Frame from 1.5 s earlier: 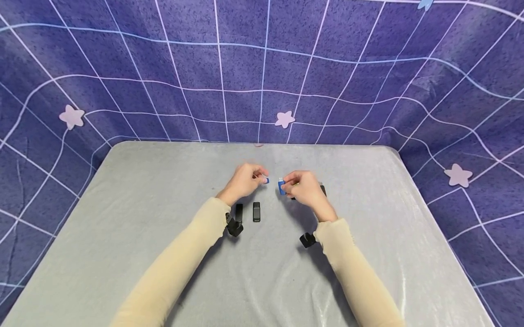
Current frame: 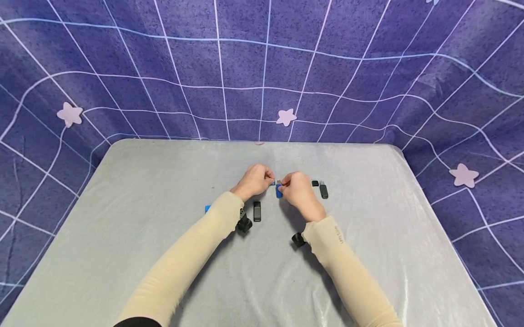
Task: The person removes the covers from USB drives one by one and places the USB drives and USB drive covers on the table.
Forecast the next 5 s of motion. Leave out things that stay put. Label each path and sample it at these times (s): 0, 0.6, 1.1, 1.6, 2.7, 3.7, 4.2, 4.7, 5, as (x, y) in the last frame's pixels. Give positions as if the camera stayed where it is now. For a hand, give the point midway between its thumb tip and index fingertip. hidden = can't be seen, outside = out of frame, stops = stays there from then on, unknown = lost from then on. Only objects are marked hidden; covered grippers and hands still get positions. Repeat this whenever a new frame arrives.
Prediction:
black USB cap: (257, 204) (257, 204) (257, 204) (257, 204) (257, 204) (257, 204) (257, 204) (253, 212) (258, 215)
left hand: (267, 180) (268, 183) (267, 180) (262, 182) (234, 221) (216, 228) unknown
right hand: (274, 187) (276, 188) (281, 183) (293, 187) (277, 217) (252, 209) (250, 210) (251, 214) (256, 223)

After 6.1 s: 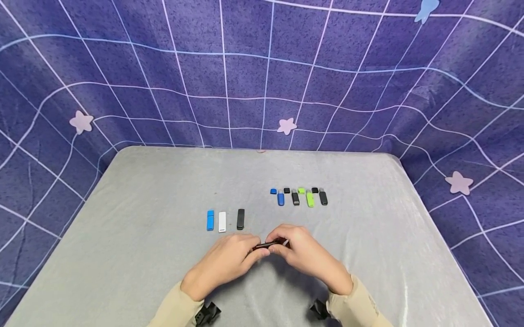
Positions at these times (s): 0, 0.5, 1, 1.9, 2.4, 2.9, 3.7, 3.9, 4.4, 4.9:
black USB drive: (270, 244) (274, 245) (272, 249) (270, 251) (271, 251) (295, 234) (283, 229) (282, 227) (286, 214) (284, 201)
black USB cap: (259, 246) hidden hidden hidden hidden hidden (236, 233) (239, 233) (240, 217) (243, 201)
left hand: (256, 254) (259, 253) (253, 257) (255, 258) (259, 258) (234, 242) (238, 237) (240, 234) (238, 217) (240, 201)
right hand: (260, 247) (254, 252) (254, 256) (258, 262) (260, 262) (285, 246) (275, 234) (275, 230) (280, 214) (279, 203)

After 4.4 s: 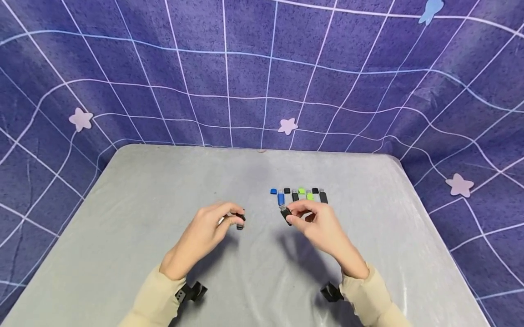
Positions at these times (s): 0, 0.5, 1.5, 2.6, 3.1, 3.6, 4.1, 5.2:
black USB drive: (287, 215) (285, 202) (273, 189) (267, 195) (266, 199) stops
black USB cap: (241, 217) (244, 201) (254, 186) (259, 190) (258, 192) (258, 192) (260, 193) hidden
left hand: (238, 218) (240, 201) (249, 184) (255, 188) stops
right hand: (281, 214) (280, 203) (268, 186) (264, 193) stops

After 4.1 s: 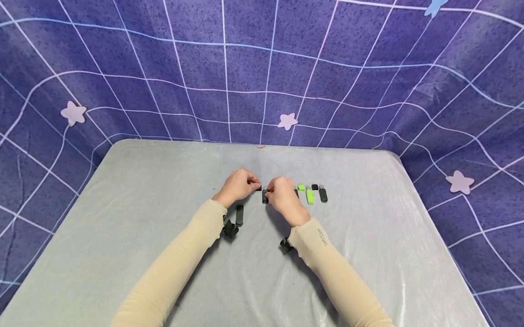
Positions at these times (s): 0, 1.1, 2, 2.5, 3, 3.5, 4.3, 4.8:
left hand: (255, 184) (253, 182) (238, 198) (228, 209) (224, 218) (217, 222) (203, 223) (199, 225)
right hand: (260, 193) (260, 191) (267, 201) (277, 205) (277, 214) (270, 216) (241, 214) (234, 210)

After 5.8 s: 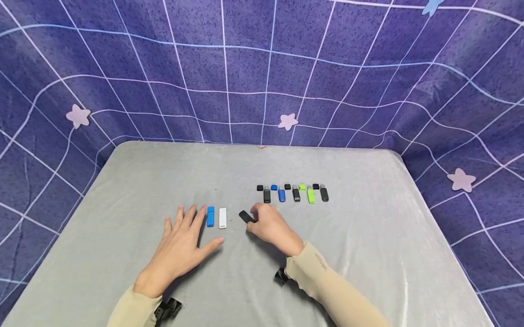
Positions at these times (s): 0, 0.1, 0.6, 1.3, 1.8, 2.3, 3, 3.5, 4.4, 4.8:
long black capped USB drive: (247, 218) (250, 220) (253, 222) (255, 221) (263, 222) (270, 229) (271, 234) (272, 237) (272, 236) (278, 232)
left hand: (209, 222) (212, 221) (228, 216) (247, 214) (253, 226) (256, 235) (254, 243) (257, 248) (253, 246) (257, 241)
right hand: (245, 220) (246, 222) (249, 226) (252, 224) (257, 223) (254, 237) (256, 244) (258, 246) (259, 244) (263, 243)

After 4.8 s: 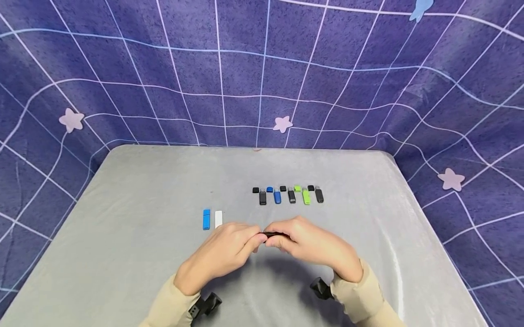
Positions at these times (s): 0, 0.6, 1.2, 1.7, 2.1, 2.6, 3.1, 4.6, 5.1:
long black capped USB drive: (273, 233) (270, 232) (268, 233) (267, 228) (265, 228) (262, 224) stops
left hand: (253, 242) (253, 243) (253, 241) (254, 234) (256, 233) (254, 228) (252, 222) (244, 211) (244, 211)
right hand: (259, 244) (259, 243) (258, 243) (255, 237) (254, 235) (250, 226) (253, 229) (257, 225) (257, 225)

